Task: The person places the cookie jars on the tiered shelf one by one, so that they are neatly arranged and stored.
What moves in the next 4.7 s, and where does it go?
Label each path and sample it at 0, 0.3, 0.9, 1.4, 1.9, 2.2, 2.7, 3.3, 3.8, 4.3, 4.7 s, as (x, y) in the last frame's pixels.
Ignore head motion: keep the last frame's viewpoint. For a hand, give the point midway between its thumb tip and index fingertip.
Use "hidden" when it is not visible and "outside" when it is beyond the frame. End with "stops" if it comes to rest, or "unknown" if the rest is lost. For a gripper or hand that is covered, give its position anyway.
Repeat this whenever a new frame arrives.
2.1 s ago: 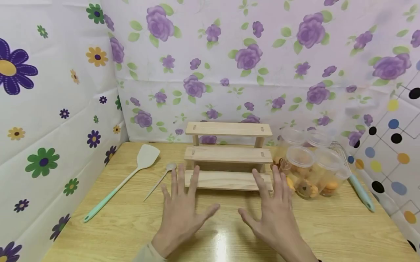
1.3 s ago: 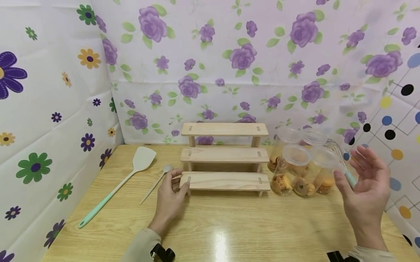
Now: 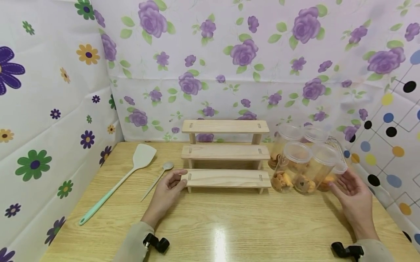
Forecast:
small clear jar with orange macaron: (331, 175) (332, 175) (334, 175) (358, 163) (368, 130) (339, 117) (299, 106) (261, 107) (225, 109) (206, 106) (197, 107)
right hand: (329, 174) (326, 175) (325, 176) (347, 166) (355, 134) (329, 121) (292, 111) (255, 109) (222, 108) (203, 108) (195, 110)

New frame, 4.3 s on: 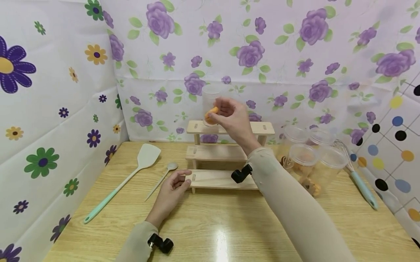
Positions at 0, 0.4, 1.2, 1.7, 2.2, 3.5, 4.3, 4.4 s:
small clear jar with orange macaron: (212, 107) (203, 108) (200, 111) stops
right hand: (209, 109) (200, 111) (200, 114) (214, 113) (245, 115) (363, 144) (326, 177) (323, 178)

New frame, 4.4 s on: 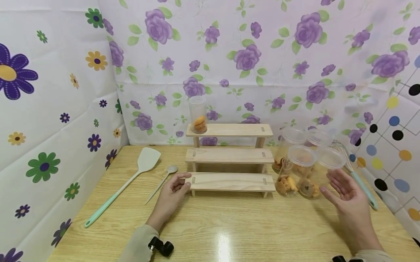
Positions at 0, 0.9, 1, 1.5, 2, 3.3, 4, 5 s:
tall clear jar with chocolate-dotted cookies: (320, 173) (319, 173) (319, 173) (324, 169) (342, 154) (303, 106) (250, 98) (226, 105)
right hand: (322, 178) (312, 181) (312, 182) (316, 179) (331, 168) (292, 120) (248, 109) (225, 115)

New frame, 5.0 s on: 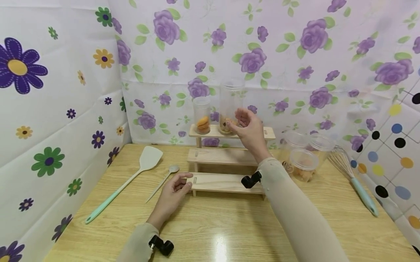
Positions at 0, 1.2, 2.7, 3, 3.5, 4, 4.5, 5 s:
tall clear jar with yellow and orange cookies: (301, 167) (301, 167) (301, 167) (301, 167) (301, 167) (301, 167) (301, 176) (303, 177)
right hand: (228, 116) (238, 111) (313, 147) (311, 150) (309, 159) (298, 172) (291, 178) (288, 179)

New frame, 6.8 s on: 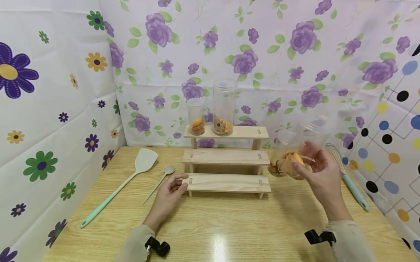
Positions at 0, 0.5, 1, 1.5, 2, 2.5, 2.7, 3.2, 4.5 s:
tall clear jar with yellow and orange cookies: (302, 149) (295, 123) (274, 111) (262, 107) (255, 107) stops
right hand: (293, 154) (284, 133) (267, 119) (256, 113) (251, 116) (250, 115) (251, 114) (258, 111) (322, 133)

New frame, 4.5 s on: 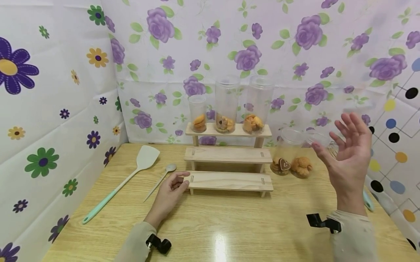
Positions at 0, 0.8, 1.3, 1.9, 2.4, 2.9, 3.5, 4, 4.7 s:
tall clear jar with golden-brown cookies: (309, 154) (309, 154) (309, 154) (310, 153) (310, 154) (311, 154) (324, 145) (342, 131) (309, 122)
right hand: (327, 131) (331, 142) (317, 154) (303, 160) (302, 159) (302, 160) (313, 155) (328, 143) (300, 136)

